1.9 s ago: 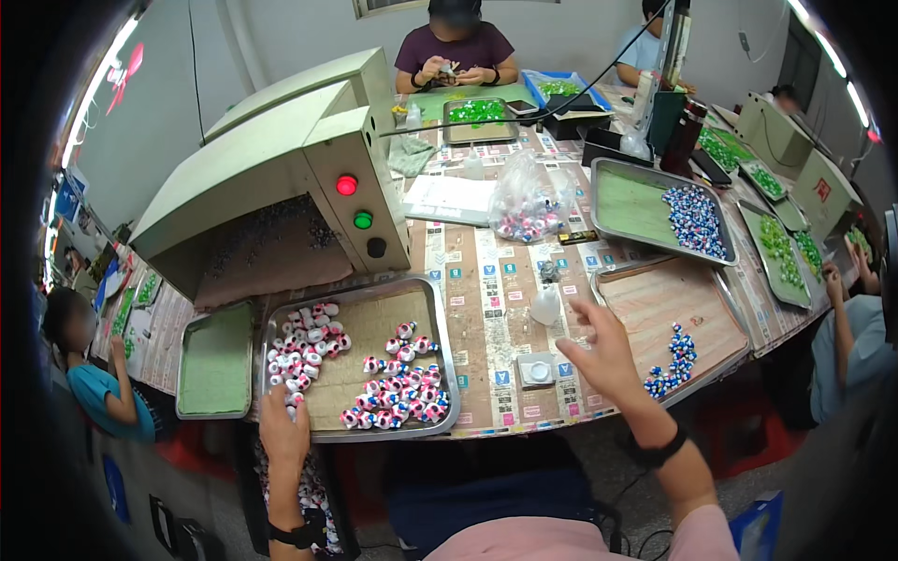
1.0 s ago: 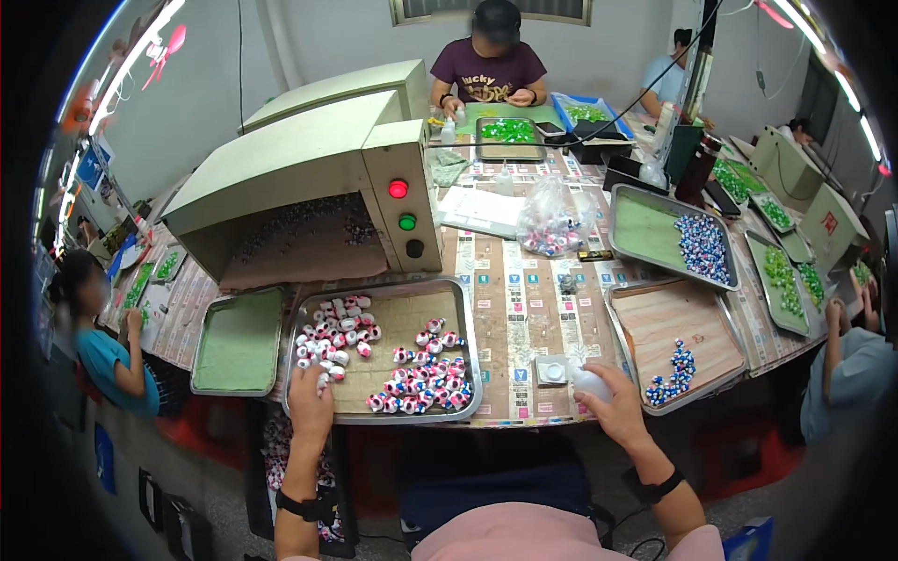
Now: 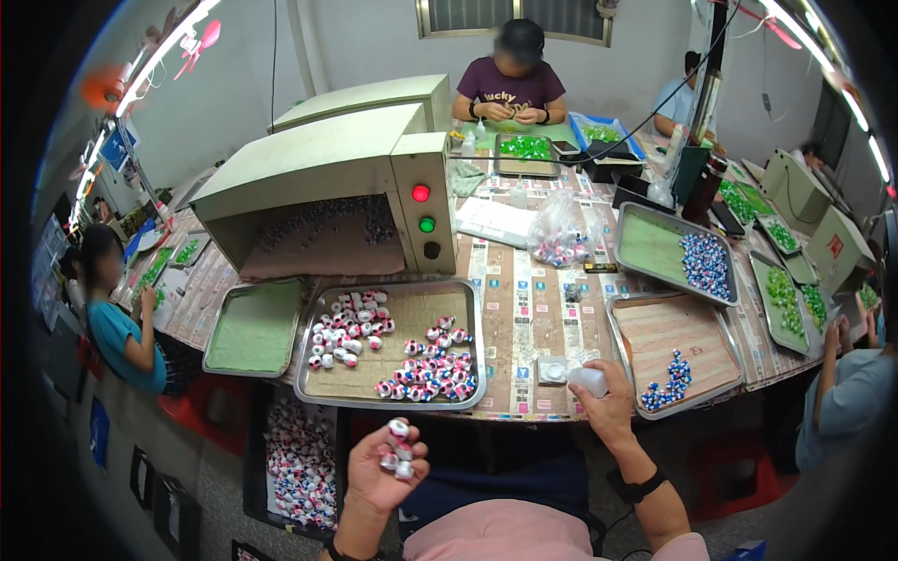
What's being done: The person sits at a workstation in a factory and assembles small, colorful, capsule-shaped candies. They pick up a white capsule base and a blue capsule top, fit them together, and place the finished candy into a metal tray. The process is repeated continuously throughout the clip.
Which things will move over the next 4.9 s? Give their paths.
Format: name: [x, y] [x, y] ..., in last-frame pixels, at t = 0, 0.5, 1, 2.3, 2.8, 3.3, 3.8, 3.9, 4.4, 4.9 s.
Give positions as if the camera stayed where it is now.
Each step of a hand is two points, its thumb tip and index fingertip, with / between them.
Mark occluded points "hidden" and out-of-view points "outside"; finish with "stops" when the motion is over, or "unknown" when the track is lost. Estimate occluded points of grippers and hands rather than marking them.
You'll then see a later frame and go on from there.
small translucent glue bottle: [588, 380] [594, 365] [576, 322] stops
handful of white and pink capsule bases: [397, 456] [432, 472] [469, 465] [493, 440] [490, 434] [494, 429] [502, 423] [501, 425] [459, 399] [408, 383]
white and pink capsule base: [398, 429] [444, 445] [483, 443] [520, 411] [517, 413] [520, 411] [525, 419] [524, 422] [484, 397] [375, 382]
blue capsule top: hidden hidden hidden [574, 384] [560, 375] [551, 391] [537, 415] [535, 417] [497, 399] hidden
left hand: [383, 427]/[400, 423] [429, 439]/[449, 440] [473, 434]/[493, 432] [509, 412]/[524, 406] [508, 414]/[520, 408] [513, 411]/[523, 407] [521, 419]/[529, 413] [521, 420]/[528, 416] [480, 400]/[484, 393] [383, 384]/[379, 376]
right hand: [573, 387]/[589, 368] [579, 374]/[589, 362] [577, 338]/[587, 316] [577, 388]/[575, 379] [565, 378]/[563, 370] [556, 397]/[555, 384] [541, 420]/[539, 407] [541, 422]/[538, 408] [551, 411]/[550, 395] [673, 384]/[674, 376]

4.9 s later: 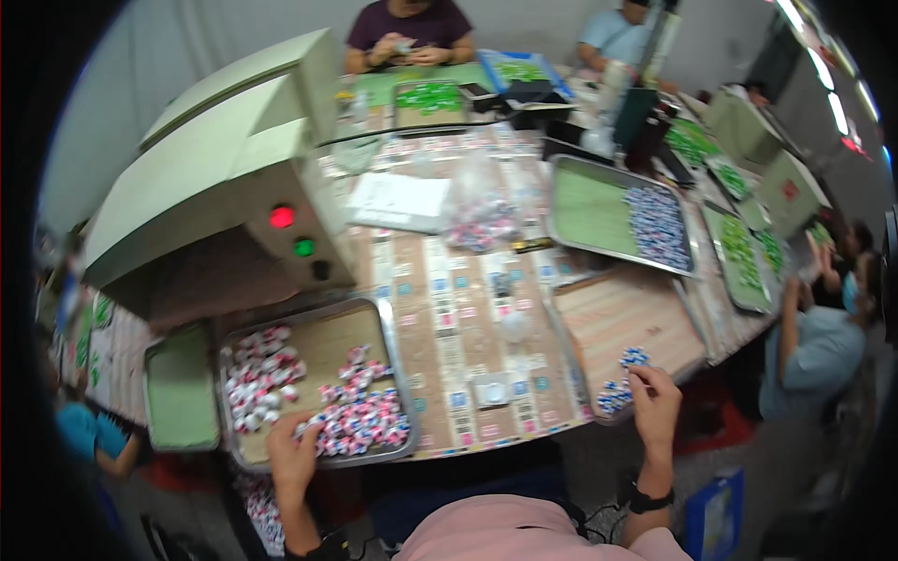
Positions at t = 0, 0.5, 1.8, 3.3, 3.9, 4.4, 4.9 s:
handful of white and pink capsule bases: [338, 438] [288, 425] [432, 486] [429, 464] [302, 465] [320, 474] [341, 482]
white and pink capsule base: hidden hidden [457, 449] [455, 456] [326, 451] [305, 449] [296, 446]
blue capsule top: hidden [611, 386] [511, 388] [468, 455] [339, 450] [319, 448] [308, 447]
blue capsule top: hidden hidden hidden hidden hidden [615, 364] [532, 410]
left hand: [316, 428]/[309, 419] [297, 428]/[295, 406] [444, 446]/[466, 438] [451, 456]/[461, 446] [322, 454]/[323, 444] [296, 448]/[294, 438] [337, 450]/[340, 440]
right hand: [634, 380]/[634, 371] [613, 388]/[614, 378] [512, 397]/[509, 387] [470, 464]/[466, 448] [631, 370]/[629, 359] [615, 365]/[610, 355] [534, 420]/[529, 406]

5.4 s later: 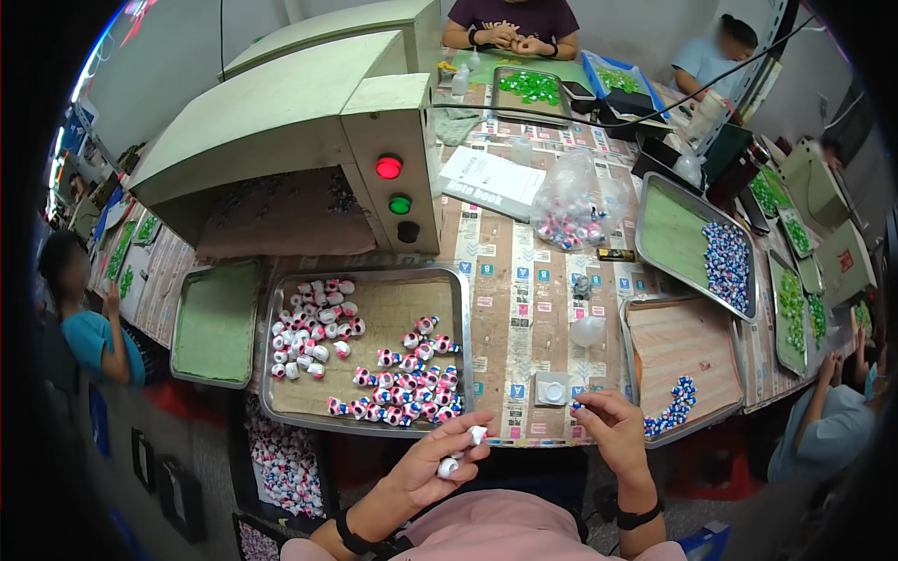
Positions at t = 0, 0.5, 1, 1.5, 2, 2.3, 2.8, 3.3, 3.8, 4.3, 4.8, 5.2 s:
handful of white and pink capsule bases: [448, 467] [454, 471] [455, 473] [466, 451] [474, 447] [473, 451] [418, 352] [418, 332] [434, 447] [471, 466] [487, 464] [485, 454]
white and pink capsule base: [477, 435] [479, 441] [485, 446] [495, 441] [505, 442] [504, 448] [444, 343] [440, 323] hidden hidden hidden hidden
blue capsule top: [577, 405] [573, 400] [563, 396] [553, 400] [520, 440] [516, 448] [457, 343] [453, 327] hidden hidden hidden hidden
white and pink capsule base: hidden hidden hidden hidden hidden hidden hidden hidden [450, 421] [489, 440] [506, 445] [512, 438]
blue capsule top: hidden hidden hidden hidden hidden hidden hidden hidden hidden hidden [654, 400] [600, 411]
left hand: [466, 432]/[487, 419] [461, 428]/[488, 425] [475, 444]/[487, 433] [485, 443]/[500, 431] [498, 449]/[507, 432] [502, 450]/[508, 435] [447, 350]/[446, 334] [439, 327]/[439, 309] [449, 438]/[461, 407] [490, 442]/[512, 427] [499, 443]/[523, 433] [499, 428]/[524, 420]
right hand: [579, 413]/[578, 399] [574, 407]/[573, 395] [568, 402]/[568, 392] [557, 409]/[558, 398] [523, 446]/[524, 431] [520, 453]/[518, 440] [554, 431]/[552, 417] [620, 420]/[619, 410] [657, 430]/[659, 417] [655, 412]/[653, 403] [651, 409]/[654, 395] [600, 419]/[600, 403]

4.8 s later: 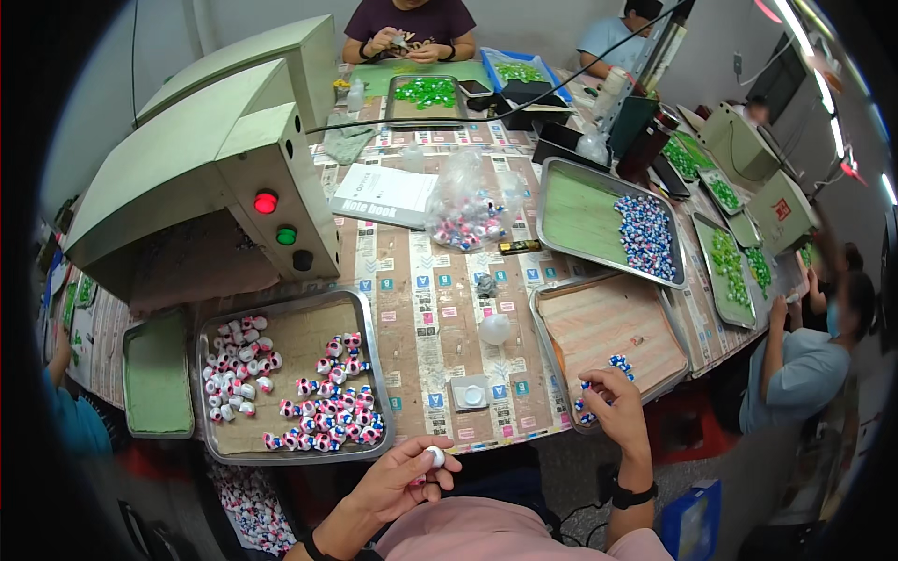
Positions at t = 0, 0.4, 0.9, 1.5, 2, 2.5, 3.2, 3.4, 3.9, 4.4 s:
handful of white and pink capsule bases: [420, 477] [417, 467] [419, 457] [424, 457] [423, 460] [370, 435] hidden hidden hidden hidden
white and pink capsule base: [434, 456] [439, 448] [441, 450] [447, 448] [447, 454] [395, 419] [308, 365] hidden hidden hidden
blue capsule top: [586, 386] [527, 407] [481, 397] [465, 439] [456, 452] [407, 416] [319, 367] hidden hidden hidden
white and pink capsule base: hidden hidden hidden hidden hidden hidden hidden hidden [382, 444] [429, 448]
blue capsule top: hidden hidden hidden hidden hidden hidden hidden hidden [581, 398] [520, 408]
left hand: [425, 455]/[449, 441] [422, 441]/[449, 429] [430, 453]/[446, 437] [438, 456]/[447, 438] [441, 459]/[449, 443] [394, 424]/[396, 407] [296, 370]/[295, 356] [287, 379]/[290, 364] [383, 447]/[392, 432] [418, 450]/[437, 429]
right hand: [585, 395]/[585, 380] [529, 415]/[525, 399] [488, 402]/[484, 391] [470, 445]/[467, 430] [462, 457]/[457, 443] [472, 445]/[466, 426] [563, 404]/[561, 395] [607, 399]/[606, 390] [582, 402]/[579, 391] [521, 413]/[517, 401]

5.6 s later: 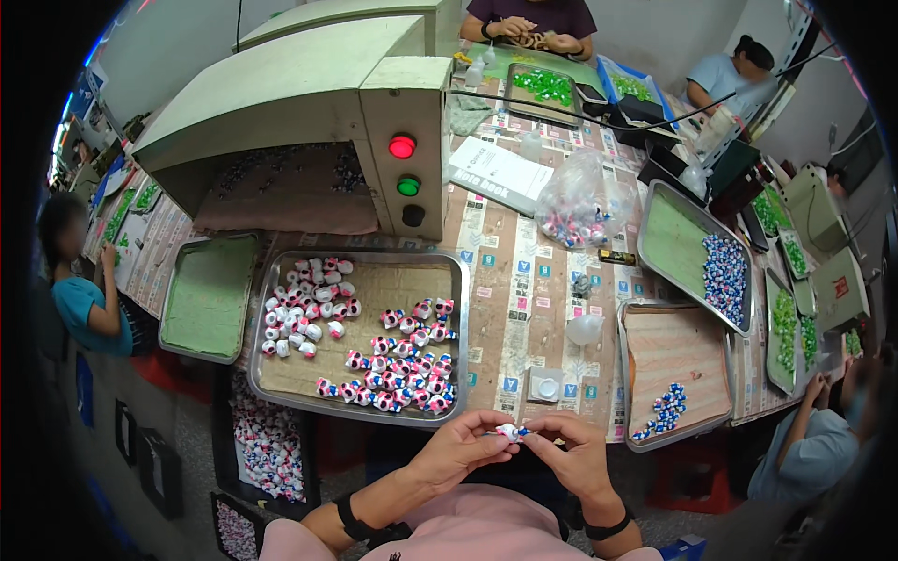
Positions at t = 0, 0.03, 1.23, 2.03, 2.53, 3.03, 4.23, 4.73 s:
white and pink capsule base: [507, 432] [506, 432] [409, 298] stops
blue capsule top: [523, 432] [521, 432] [423, 296] stops
handful of white and pink capsule bases: hidden hidden hidden [344, 301] [330, 366] [442, 429] [476, 437] [478, 438]
white and pink capsule base: hidden hidden hidden hidden hidden [456, 415] [499, 435] [505, 434]
blue capsule top: hidden hidden hidden hidden hidden [655, 408] [550, 390] [530, 427]
left hand: [501, 438]/[509, 422] [501, 439]/[508, 422] [414, 301]/[405, 286] [364, 325]/[359, 313] [322, 337]/[341, 331] [436, 404]/[460, 401] [490, 438]/[504, 422] [498, 440]/[507, 425]
right hand: [530, 438]/[529, 424] [529, 439]/[528, 425] [534, 437]/[531, 427] [546, 436]/[544, 426] [643, 408]/[644, 399] [653, 413]/[659, 402] [553, 396]/[555, 385] [534, 434]/[534, 419]

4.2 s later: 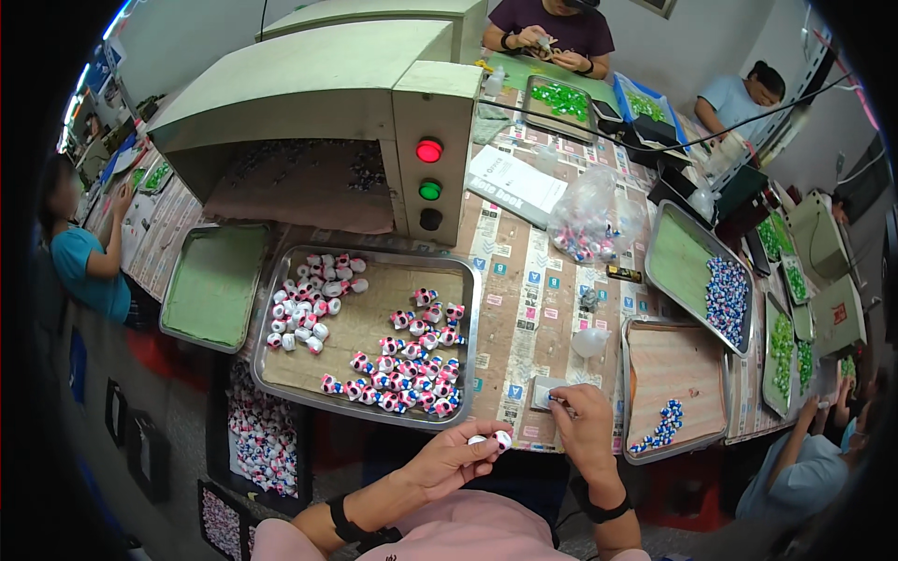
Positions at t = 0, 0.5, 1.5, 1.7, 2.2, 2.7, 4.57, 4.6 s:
handful of white and pink capsule bases: [478, 442] [480, 442] [465, 435] [418, 363] [383, 310] [410, 417] [480, 440] [480, 440]
white and pink capsule base: [501, 440] [507, 440] [500, 438] [451, 355] [416, 296] hidden hidden hidden
blue capsule top: [553, 400] [532, 434] [515, 441] [464, 357] [427, 297] hidden hidden hidden
white and pink capsule base: hidden hidden hidden hidden hidden [425, 398] [504, 441] [503, 441]
blue capsule top: hidden hidden hidden hidden hidden [646, 439] [555, 400] [554, 400]
left hand: [493, 443]/[507, 428] [500, 446]/[509, 431] [497, 442]/[501, 428] [455, 365]/[455, 349] [406, 308]/[402, 292] [425, 396]/[437, 378] [496, 438]/[512, 427] [496, 439]/[512, 427]
right hand: [555, 405]/[558, 395] [536, 441]/[537, 427] [524, 446]/[521, 430] [537, 434]/[534, 419] [571, 439]/[569, 429] [654, 446]/[655, 436] [560, 407]/[563, 397] [559, 406]/[562, 397]

